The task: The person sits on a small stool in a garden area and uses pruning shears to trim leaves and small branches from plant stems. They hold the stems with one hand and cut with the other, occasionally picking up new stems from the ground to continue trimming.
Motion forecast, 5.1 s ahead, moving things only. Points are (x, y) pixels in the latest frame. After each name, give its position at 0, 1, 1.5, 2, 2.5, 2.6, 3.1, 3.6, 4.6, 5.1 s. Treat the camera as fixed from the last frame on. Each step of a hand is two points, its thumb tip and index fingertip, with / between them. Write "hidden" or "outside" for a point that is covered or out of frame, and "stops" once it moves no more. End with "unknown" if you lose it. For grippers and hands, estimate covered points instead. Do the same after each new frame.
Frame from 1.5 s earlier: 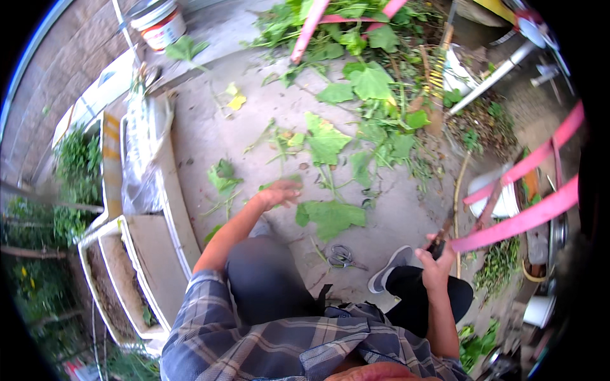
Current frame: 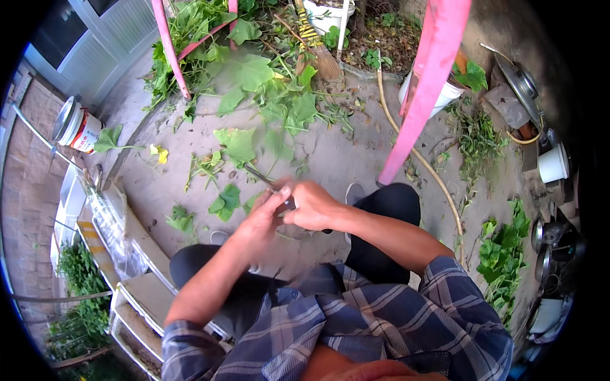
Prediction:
dark-handled pruning shears: (276, 190) hidden hidden (292, 160) (308, 173) (298, 182) (276, 190) (260, 151) (408, 303) (440, 335)
large bunch of leafy squash stems: (291, 105) (291, 108) (251, 140) (253, 197) (256, 209) (254, 207) (249, 173) (220, 151) (366, 118) (368, 242)
left hand: (285, 189)/(292, 185) (202, 149)/(213, 157) (192, 142)/(202, 150) (183, 155)/(190, 160) (213, 216)/(208, 220) (229, 210)/(221, 215) (250, 166)/(243, 172) (245, 150)/(254, 145) (552, 293)/(567, 265) (462, 312)/(468, 298)
right hand: (289, 213)/(288, 201) (313, 98)/(320, 96) (275, 156)/(274, 156) (299, 165)/(290, 155) (300, 176)/(305, 173) (290, 183)/(295, 179) (254, 180)/(256, 175) (260, 165)/(269, 155) (573, 234)/(575, 230) (444, 328)/(446, 333)

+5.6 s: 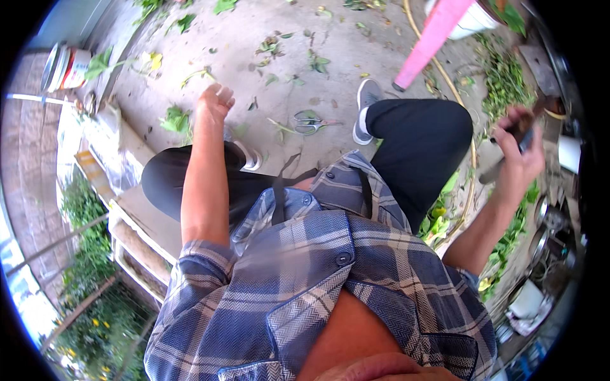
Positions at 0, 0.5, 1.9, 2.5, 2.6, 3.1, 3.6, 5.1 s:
dark-handled pruning shears: (518, 138) (325, 125) (323, 115) (323, 113) (325, 109) (317, 112) (324, 104) (477, 25)
large silver scissors: (313, 122) (313, 122) (313, 122) (313, 122) (313, 122) (313, 122) (315, 109) (504, 12)
small bunch of leafy sprigs: (176, 121) (179, 127) (181, 81) (202, 95) (210, 98) (266, 130) (279, 142) outside
left hand: (215, 84)/(220, 84) (174, 114)/(170, 122) (179, 92)/(175, 91) (213, 93)/(211, 89) (224, 96)/(223, 93) (282, 136)/(282, 134) (296, 154)/(293, 146) (396, 20)/(387, 18)
right hand: (499, 128)/(511, 106) (316, 112)/(319, 114) (319, 122)/(328, 117) (320, 124)/(326, 116) (321, 122)/(328, 114) (315, 128)/(322, 119) (330, 115)/(332, 105) (476, 15)/outside

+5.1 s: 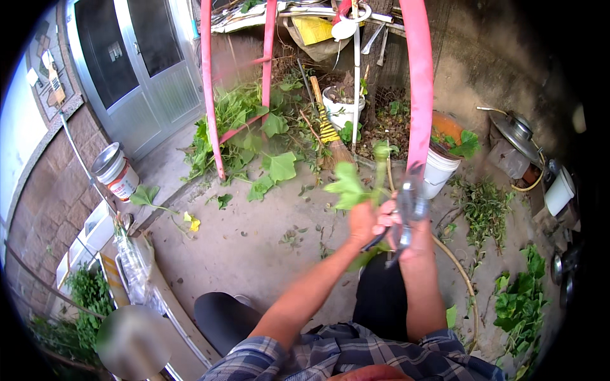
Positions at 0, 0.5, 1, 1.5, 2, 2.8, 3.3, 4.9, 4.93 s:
dark-handled pruning shears: (408, 211) (415, 236) (302, 269) (316, 231) (308, 236) (311, 234) (316, 228) (342, 260) (340, 255)
large silver scissors: (410, 203) (389, 258) (297, 289) (212, 254) (148, 346) (152, 352) (146, 358) stops
left hand: (379, 215)/(374, 215) (373, 264)/(386, 262) (297, 284)/(305, 276) (212, 245)/(210, 241) (141, 339)/(138, 339) (148, 349)/(150, 354) (145, 348)/(140, 356) (208, 298)/(195, 288) (202, 302)/(189, 293)
right hand: (405, 208)/(393, 195) (397, 257)/(395, 240) (307, 283)/(305, 271) (315, 243)/(310, 231) (307, 245)/(303, 236) (312, 244)/(309, 236) (316, 238)/(313, 229) (338, 256)/(336, 259) (337, 250)/(334, 254)

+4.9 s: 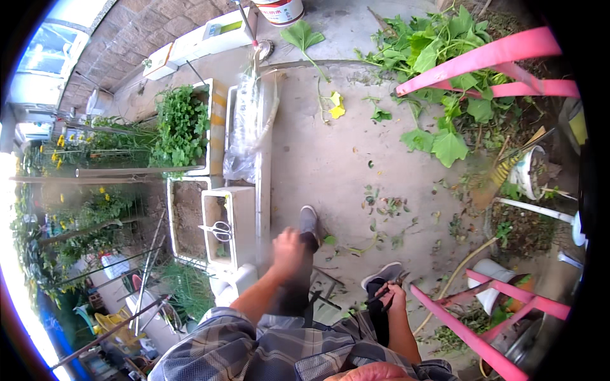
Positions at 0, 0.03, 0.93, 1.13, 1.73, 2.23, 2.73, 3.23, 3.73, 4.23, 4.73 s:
dark-handled pruning shears: (389, 289) (391, 289) (415, 307) (403, 314) (451, 257) (475, 235) hidden hidden hidden hidden hidden
left hand: (302, 247)/(299, 232) (296, 246)/(291, 231) (242, 223)/(241, 225) (251, 184)/(254, 183) (272, 187)/(272, 188) (293, 143)/(295, 140) (287, 100)/(286, 99) (392, 11)/(391, 15) outside unknown
right hand: (390, 286)/(389, 282) (393, 286)/(391, 281) (406, 305)/(413, 302) (396, 311)/(401, 312) (438, 259)/(443, 263) (468, 227)/(472, 233) (573, 139)/(579, 142) unknown

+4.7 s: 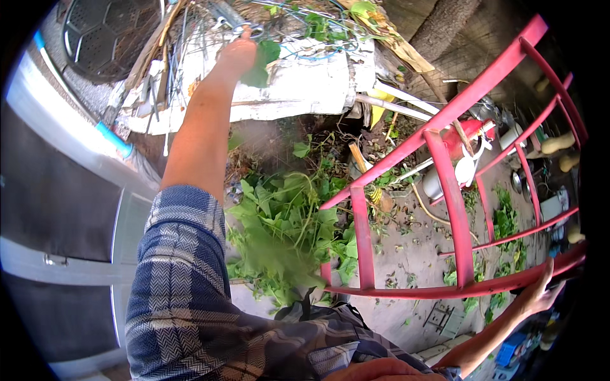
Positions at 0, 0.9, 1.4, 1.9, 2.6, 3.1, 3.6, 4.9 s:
dark-handled pruning shears: (551, 279) hidden hidden hidden hidden hidden hidden (459, 294)
vine stem with dark green leaf: (262, 62) (262, 62) (262, 62) (262, 62) (257, 54) (255, 63) (258, 61) (271, 312)
small silver metal tool: (234, 28) (223, 48) (334, 88) (309, 60) hidden hidden hidden hidden
left hand: (242, 53)/(248, 48) (220, 47)/(214, 48) (350, 42)/(346, 44) (366, 43)/(362, 46) (274, 47)/(273, 48) (261, 55)/(260, 57) (270, 71)/(268, 73) (268, 321)/(266, 321)
right hand: (552, 261)/(563, 264) (553, 259)/(562, 258) (549, 263)/(559, 262) (547, 274)/(560, 273) (550, 272)/(559, 276) (551, 262)/(559, 268) (552, 258)/(562, 261) (455, 291)/(459, 288)

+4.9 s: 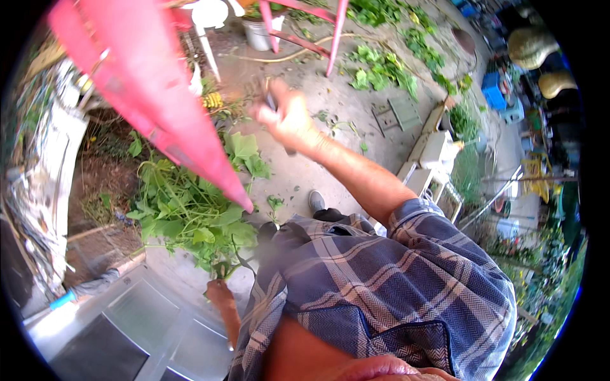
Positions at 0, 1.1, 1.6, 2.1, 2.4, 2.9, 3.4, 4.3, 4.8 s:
dark-handled pruning shears: (273, 105) (387, 201) (353, 183) (383, 178) (402, 167) (405, 122) (401, 116) (397, 107) (345, 140)
small green folding stool: (396, 116) (396, 116) (396, 116) (396, 116) (396, 116) (396, 116) (398, 113) (389, 110) (336, 135)
vine stem with dark green leaf: (221, 271) (323, 115) (323, 115) (323, 115) (323, 115) (323, 115) hidden hidden hidden
left hand: (221, 281)/(221, 282) (274, 217)/(271, 215) (245, 261)/(246, 260) (255, 242)/(253, 243) (276, 237)/(274, 239) (337, 176)/(336, 176) (339, 181)/(338, 181) (337, 178)/(336, 177) (310, 181)/(309, 182)
right hand: (255, 111)/(267, 101) (385, 209)/(388, 206) (351, 190)/(353, 184) (380, 183)/(383, 179) (401, 171)/(402, 172) (403, 128)/(408, 126) (403, 122)/(406, 119) (396, 112)/(401, 109) (352, 143)/(346, 137)

